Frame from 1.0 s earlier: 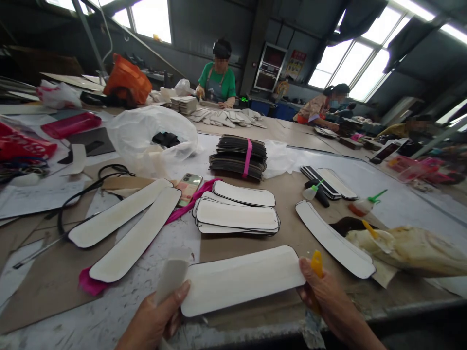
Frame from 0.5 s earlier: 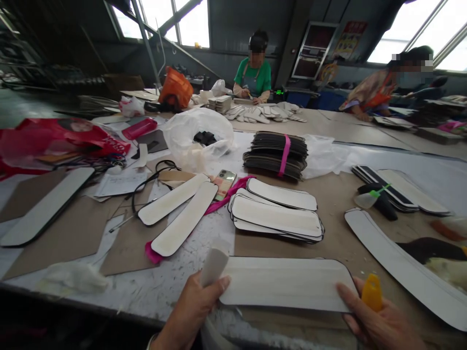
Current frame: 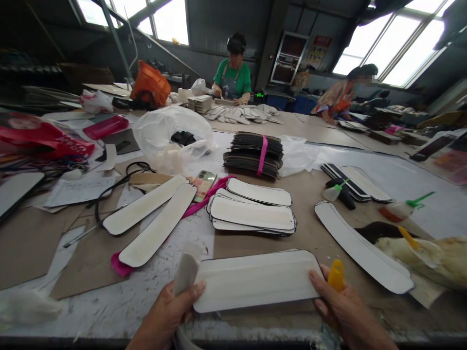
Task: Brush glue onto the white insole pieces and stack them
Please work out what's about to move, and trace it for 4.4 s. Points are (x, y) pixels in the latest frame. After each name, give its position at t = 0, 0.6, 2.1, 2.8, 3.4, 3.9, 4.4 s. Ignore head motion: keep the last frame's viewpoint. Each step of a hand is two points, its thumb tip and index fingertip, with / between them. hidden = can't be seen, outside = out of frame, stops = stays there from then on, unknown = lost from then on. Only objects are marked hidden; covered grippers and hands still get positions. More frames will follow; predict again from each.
yellow-handled glue brush: (334, 290) (327, 274) (265, 285) (323, 276) (297, 294) (356, 287) (305, 306)
bunch of translucent white strips: (185, 277) (187, 265) (210, 281) (207, 279) (205, 279) (202, 278) (220, 295)
white black-edged insole piece: (258, 280) (254, 269) (256, 215) stops
left hand: (207, 280)/(195, 303) (208, 264)/(194, 286) (214, 288)/(216, 295) (219, 287)/(213, 301) unknown
right hand: (306, 270)/(305, 271) (302, 258)/(310, 277) (257, 276)/(260, 278) (312, 268)/(313, 270) (294, 286)/(291, 286) (341, 277)/(339, 273) (287, 292)/(282, 310)

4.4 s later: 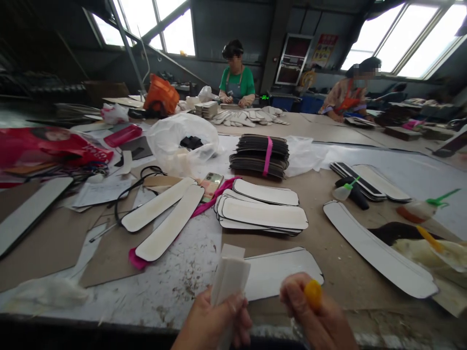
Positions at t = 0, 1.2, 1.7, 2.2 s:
yellow-handled glue brush: (311, 299) (312, 300) (318, 299) (335, 298)
bunch of translucent white strips: (228, 287) (261, 301) (250, 292) (186, 296)
single translucent white strip: hidden (291, 271) (291, 291) (321, 318)
left hand: (248, 290)/(246, 305) (285, 317)/(285, 309) (261, 297)/(267, 304) (209, 308)/(204, 308)
right hand: (293, 284)/(288, 303) (285, 277)/(287, 285) (295, 274)/(295, 283) (306, 299)/(324, 321)

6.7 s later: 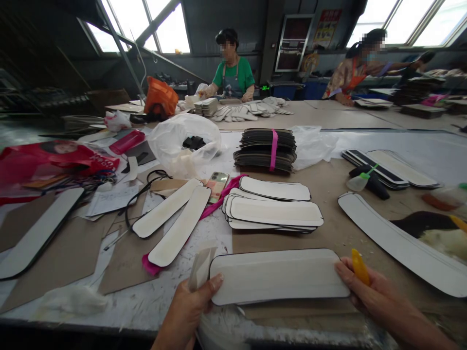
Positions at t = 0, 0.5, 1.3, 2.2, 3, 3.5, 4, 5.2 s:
yellow-handled glue brush: (363, 276) (359, 266) (377, 244) (326, 284) (310, 329) (342, 301) (291, 299) (303, 296)
bunch of translucent white strips: (200, 275) (196, 258) (201, 239) (219, 277) (223, 277) (223, 278) stops
white black-edged insole piece: (279, 276) (278, 269) (270, 211) stops
single translucent white strip: (279, 278) (278, 270) (270, 211) stops
left hand: (222, 274)/(222, 276) (223, 261)/(220, 260) (220, 240)/(212, 250) (234, 282)/(223, 313) (242, 288)/(233, 320) (242, 290)/(236, 318) (239, 286)/(237, 316) (241, 289)/(236, 312)
right hand: (329, 264)/(338, 279) (332, 252)/(335, 272) (370, 216)/(349, 226) (310, 276)/(315, 280) (304, 325)/(294, 307) (331, 300)/(319, 283) (283, 297)/(277, 295) (296, 288)/(291, 290)

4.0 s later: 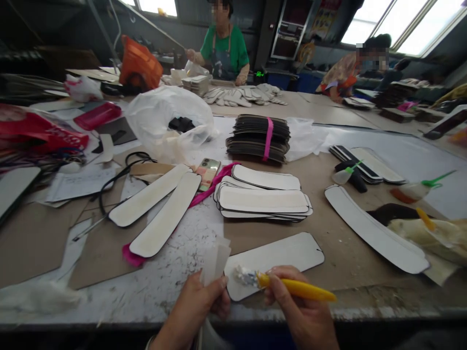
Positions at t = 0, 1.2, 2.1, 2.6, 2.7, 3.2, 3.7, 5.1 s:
yellow-handled glue brush: (285, 285) (295, 281) (292, 286) (289, 289) (295, 284) (303, 280) (248, 261) (312, 250)
bunch of translucent white strips: (213, 269) (214, 270) (211, 281) (230, 292) (253, 303) (207, 278) (213, 266) (219, 270)
single translucent white strip: hidden hidden hidden (268, 273) (288, 263) (293, 299) (262, 275) (274, 274)
left hand: (232, 275)/(229, 304) (233, 277)/(227, 299) (231, 296)/(230, 294) (267, 308)/(252, 304) (280, 320)/(267, 324) (227, 277)/(222, 280) (228, 273)/(221, 290) (236, 273)/(223, 299)
right hand: (276, 283)/(271, 282) (289, 274)/(284, 277) unknown

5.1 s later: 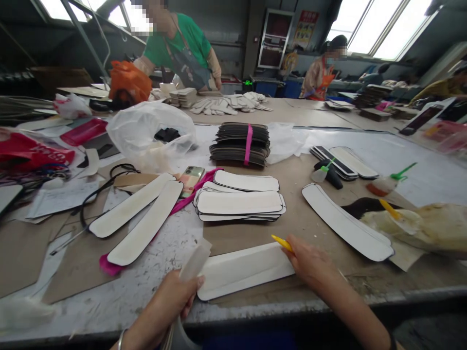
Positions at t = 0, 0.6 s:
left hand: (208, 272)/(193, 297) (209, 271)/(197, 286)

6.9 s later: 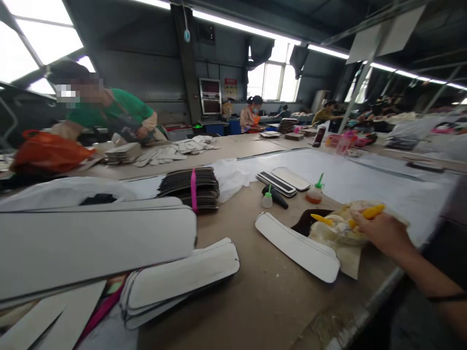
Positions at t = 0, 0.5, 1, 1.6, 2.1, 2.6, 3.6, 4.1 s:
yellow-handled glue brush: (363, 217) (325, 254) (256, 323) outside (251, 332) outside (261, 347) outside

